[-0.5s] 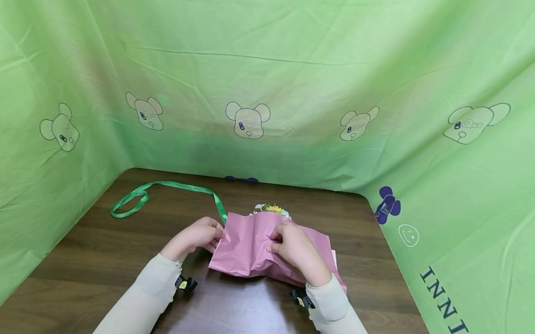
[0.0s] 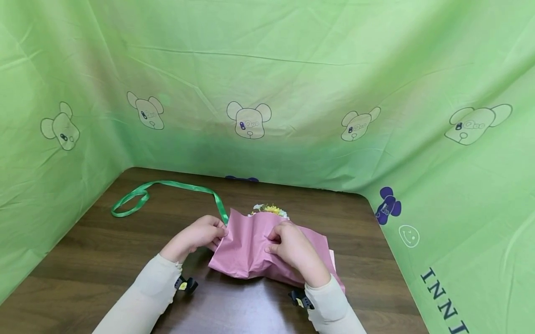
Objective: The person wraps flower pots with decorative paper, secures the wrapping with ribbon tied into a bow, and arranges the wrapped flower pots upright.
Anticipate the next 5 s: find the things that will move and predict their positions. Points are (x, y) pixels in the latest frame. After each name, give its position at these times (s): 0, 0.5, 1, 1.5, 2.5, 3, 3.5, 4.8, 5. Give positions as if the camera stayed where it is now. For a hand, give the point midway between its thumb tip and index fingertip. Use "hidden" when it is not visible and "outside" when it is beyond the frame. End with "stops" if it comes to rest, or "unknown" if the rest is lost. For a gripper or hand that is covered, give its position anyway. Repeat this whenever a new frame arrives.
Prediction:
left hand: (230, 237) (234, 236) (236, 237) (243, 236) (255, 238) (258, 240) (263, 242) (267, 250) (269, 249)
right hand: (273, 247) (270, 247) (269, 248) (269, 248) (269, 247) (268, 246) (268, 246) (272, 235) (272, 236)

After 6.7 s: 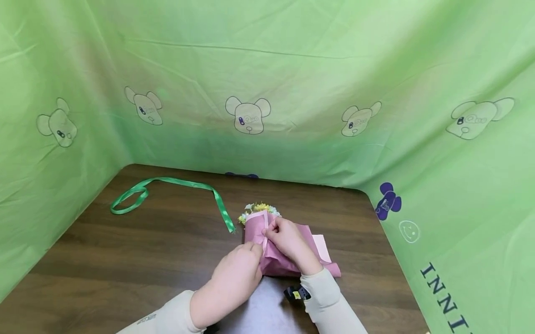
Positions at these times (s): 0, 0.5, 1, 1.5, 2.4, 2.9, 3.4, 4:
left hand: (260, 266) (244, 274) (246, 277) (255, 253) (261, 255) (262, 250) stops
right hand: (272, 234) (273, 236) (272, 238) (273, 242) (271, 249) (270, 246) stops

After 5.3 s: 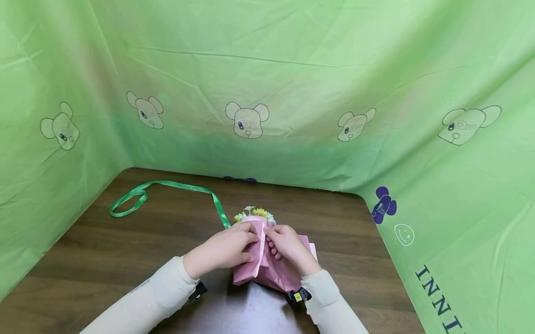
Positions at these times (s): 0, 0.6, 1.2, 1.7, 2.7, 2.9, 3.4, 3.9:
pink wrapping paper: (267, 256) (267, 256) (275, 254) (277, 253) stops
right hand: (271, 237) (272, 233) (294, 236) (318, 248) (320, 263) (320, 261) (320, 258) (321, 253)

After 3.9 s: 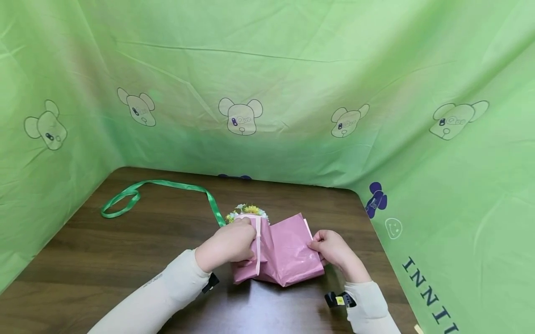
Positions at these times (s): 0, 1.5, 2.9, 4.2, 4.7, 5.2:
right hand: (316, 249) (300, 240) (318, 268) (312, 252) (304, 248) (292, 244)

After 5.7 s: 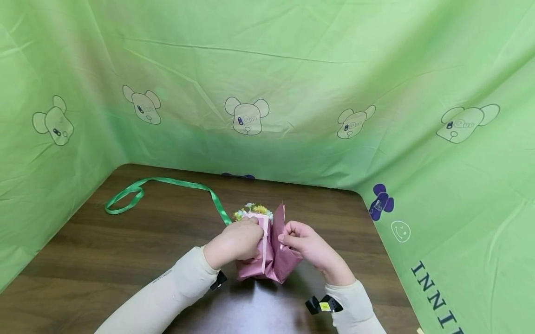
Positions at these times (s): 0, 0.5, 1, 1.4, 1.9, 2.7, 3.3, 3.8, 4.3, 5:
pink wrapping paper: (269, 248) (266, 249) (264, 249) (263, 250) (261, 250) (261, 252) (263, 252) (258, 251) stops
pot of yellow and white flowers: (253, 210) (254, 210) (254, 210) (258, 210) (258, 210) (259, 210) (263, 211) stops
left hand: (261, 253) (261, 252) (260, 253) (261, 254) (264, 251) (263, 243) (262, 249) (254, 233) stops
right hand: (288, 242) (281, 245) (279, 246) (276, 244) (273, 243) (269, 242) (266, 242) (266, 239) stops

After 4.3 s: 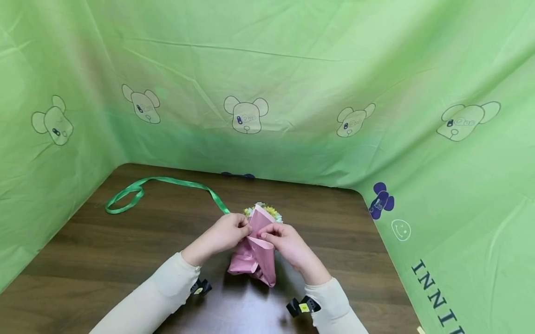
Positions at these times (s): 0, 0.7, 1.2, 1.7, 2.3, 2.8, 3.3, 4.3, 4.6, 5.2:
left hand: (254, 234) (255, 233) (256, 235) (251, 236) (264, 246) (252, 266) (254, 271) (241, 277) (242, 278) (260, 265)

